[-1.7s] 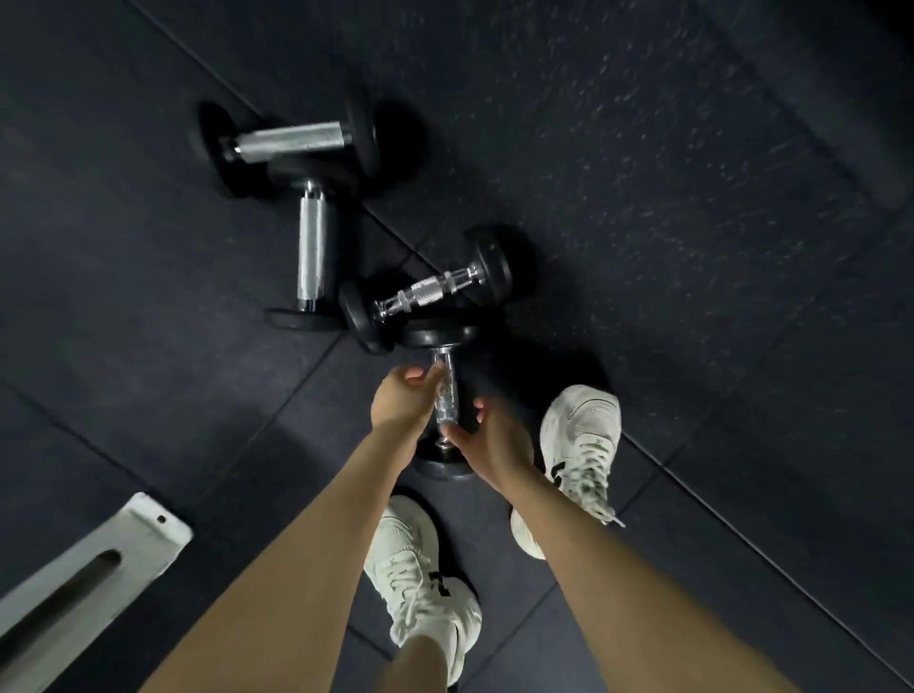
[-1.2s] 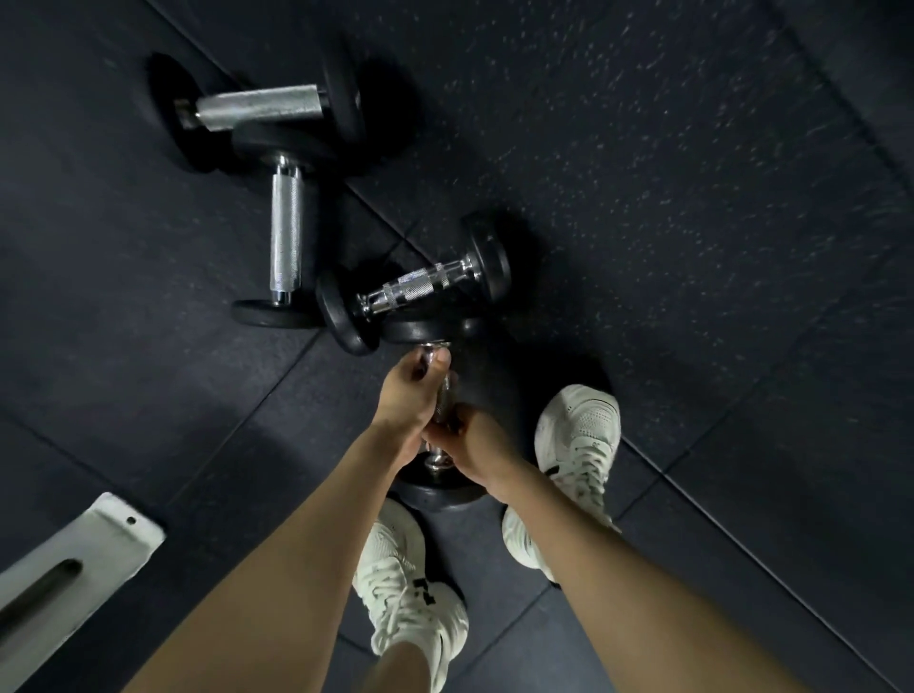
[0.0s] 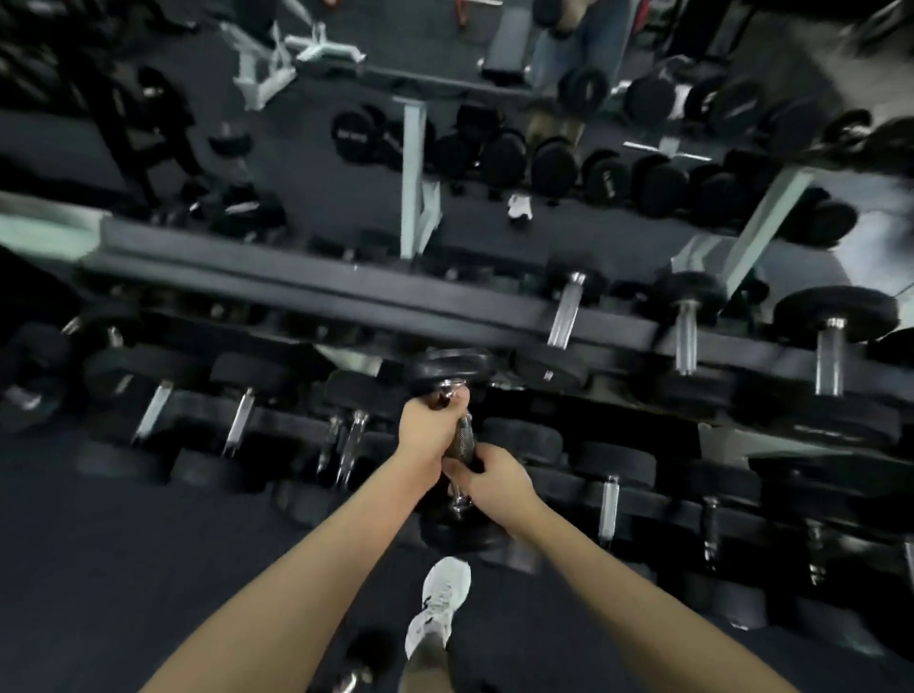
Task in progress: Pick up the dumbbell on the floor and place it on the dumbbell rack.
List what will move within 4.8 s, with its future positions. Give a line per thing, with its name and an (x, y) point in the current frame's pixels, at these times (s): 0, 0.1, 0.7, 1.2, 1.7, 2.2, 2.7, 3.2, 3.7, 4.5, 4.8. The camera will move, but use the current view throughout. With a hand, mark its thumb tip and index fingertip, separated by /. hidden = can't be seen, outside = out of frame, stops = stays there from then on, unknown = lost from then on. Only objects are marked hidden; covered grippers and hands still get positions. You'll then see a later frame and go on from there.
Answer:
small black dumbbell with contoured chrome handle: (457, 446) (468, 397) (437, 290) (441, 293) stops
left hand: (469, 393)/(469, 405) (483, 346)/(483, 358) (445, 261)/(443, 269) (454, 267)/(452, 273) (454, 272)/(451, 287) (388, 361)/(388, 373) outside outside outside outside outside
right hand: (441, 457)/(452, 472) (451, 404)/(460, 420) (422, 293)/(431, 311) (430, 299)/(436, 316) (432, 308)/(444, 320) (425, 391)/(439, 388) outside outside outside/(328, 688) outside outside

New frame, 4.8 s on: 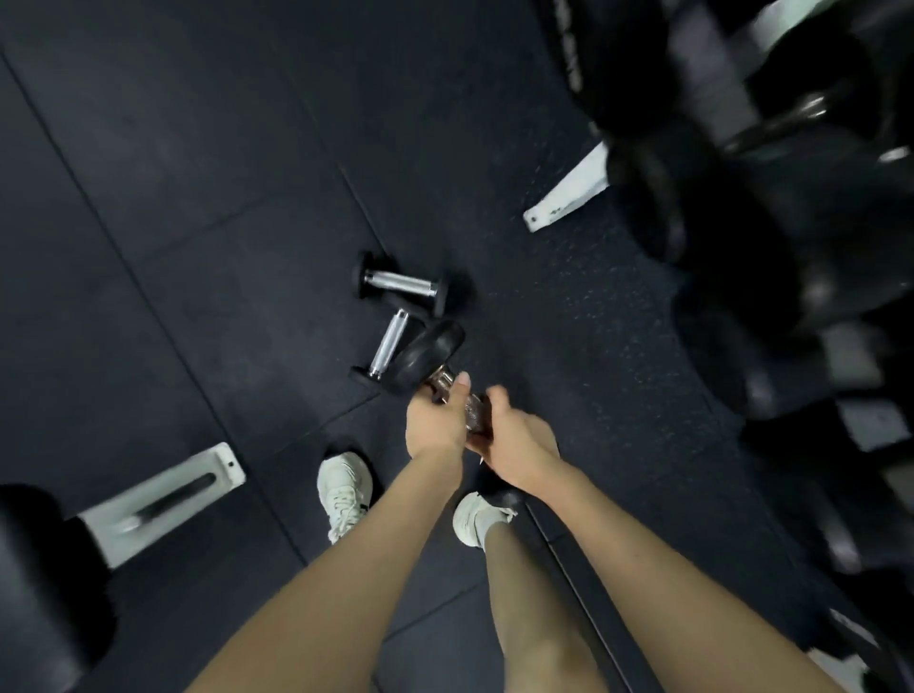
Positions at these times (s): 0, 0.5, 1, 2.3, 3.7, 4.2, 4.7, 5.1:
small black dumbbell with contoured chrome handle: (464, 407) outside hidden outside stops
small black dumbbell with straight chrome handle: (388, 344) (388, 344) (388, 344) (388, 344) (388, 344) (389, 346) (389, 340) (470, 273)
left hand: (464, 370)/(460, 390) outside unknown
right hand: (463, 431)/(484, 395) outside unknown

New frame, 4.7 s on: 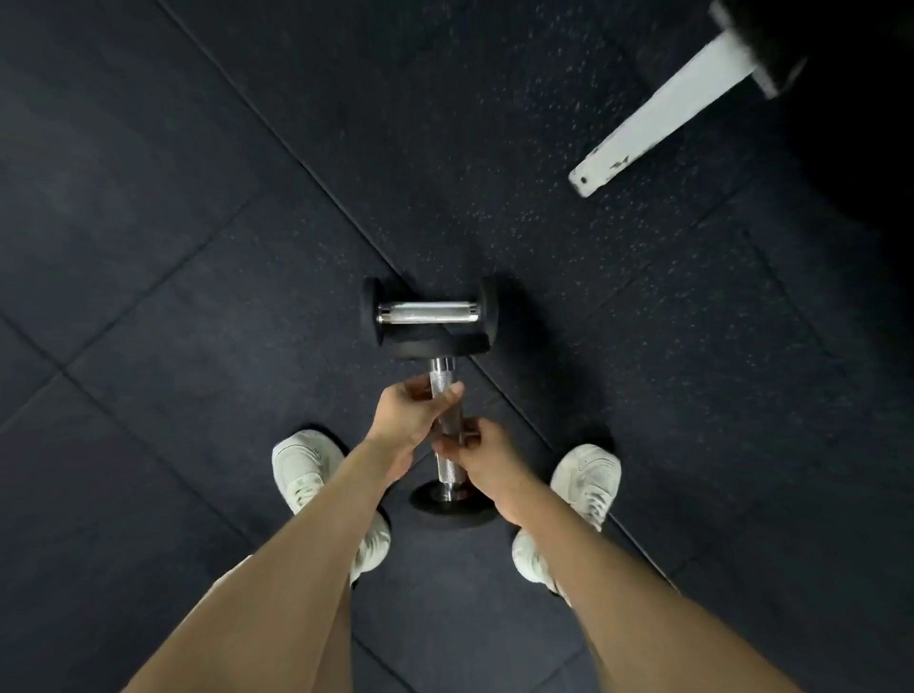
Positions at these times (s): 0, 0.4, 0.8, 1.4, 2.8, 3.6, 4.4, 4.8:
small black dumbbell with straight chrome handle: (447, 424) outside hidden hidden hidden hidden hidden hidden
right hand: (429, 440)/(437, 435) outside unknown

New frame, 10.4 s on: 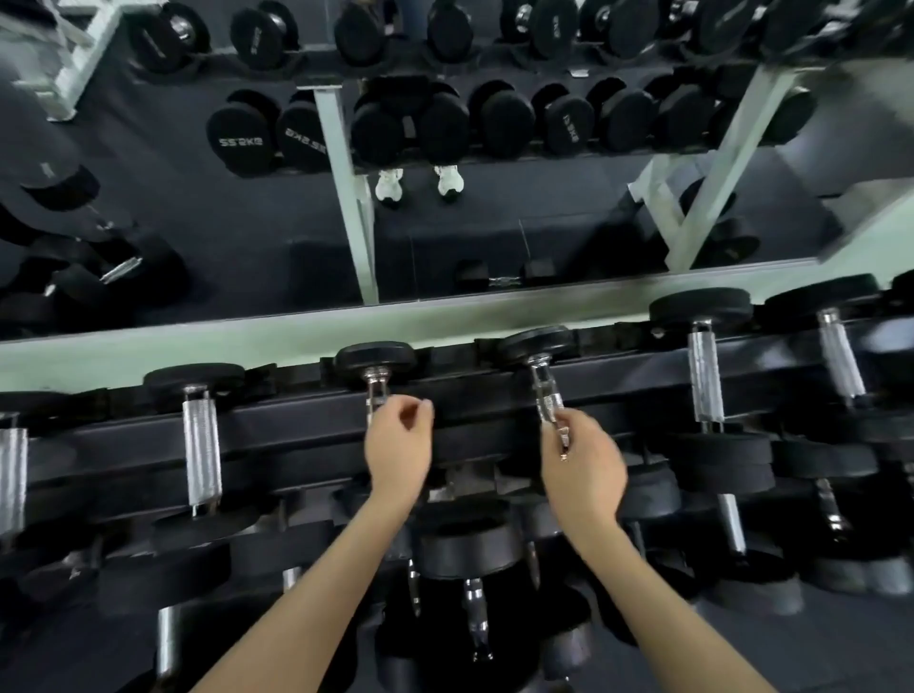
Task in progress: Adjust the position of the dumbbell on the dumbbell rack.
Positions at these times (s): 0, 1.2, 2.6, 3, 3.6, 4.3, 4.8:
left hand: (423, 399)/(422, 404) (561, 390)/(551, 374) (713, 414)/(695, 409) (713, 421)/(680, 409) (870, 448)/(843, 437) outside outside
right hand: (545, 422)/(552, 415) (551, 430)/(550, 436) (701, 362)/(689, 348) (765, 375)/(751, 363) outside outside outside

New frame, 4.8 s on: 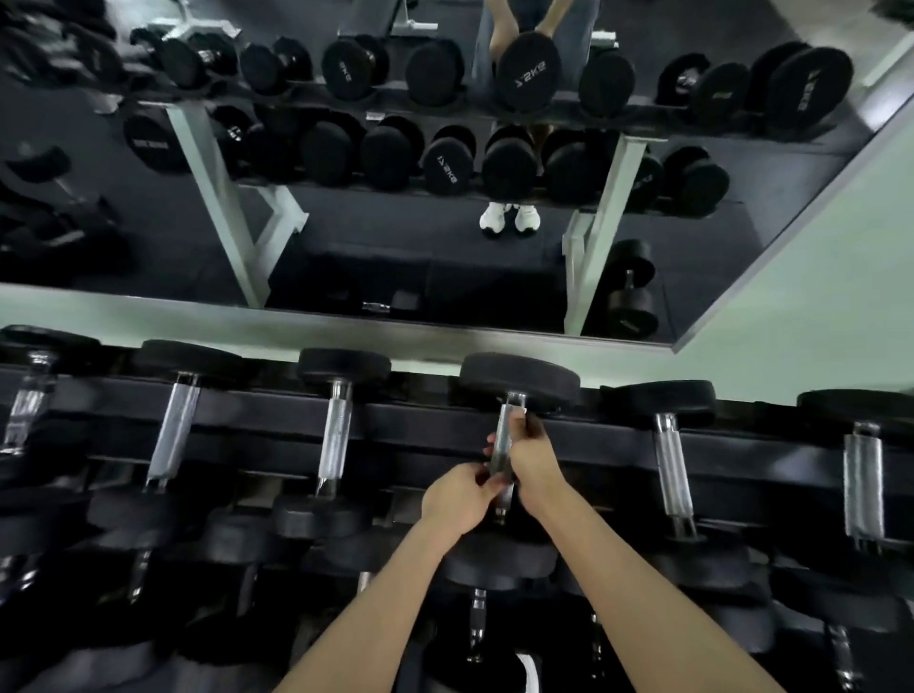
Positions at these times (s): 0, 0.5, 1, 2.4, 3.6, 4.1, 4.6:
left hand: (507, 468)/(494, 486) (503, 475)/(497, 495) (505, 474)/(495, 487) (691, 443)/(665, 427) (872, 521)/(832, 508) (872, 545)/(841, 546) (869, 538)/(841, 551)
right hand: (514, 409)/(501, 416) (509, 412)/(497, 419) (521, 418)/(518, 420) (682, 488)/(668, 492) (881, 446)/(850, 457) (864, 453)/(826, 459) (875, 453)/(838, 463)

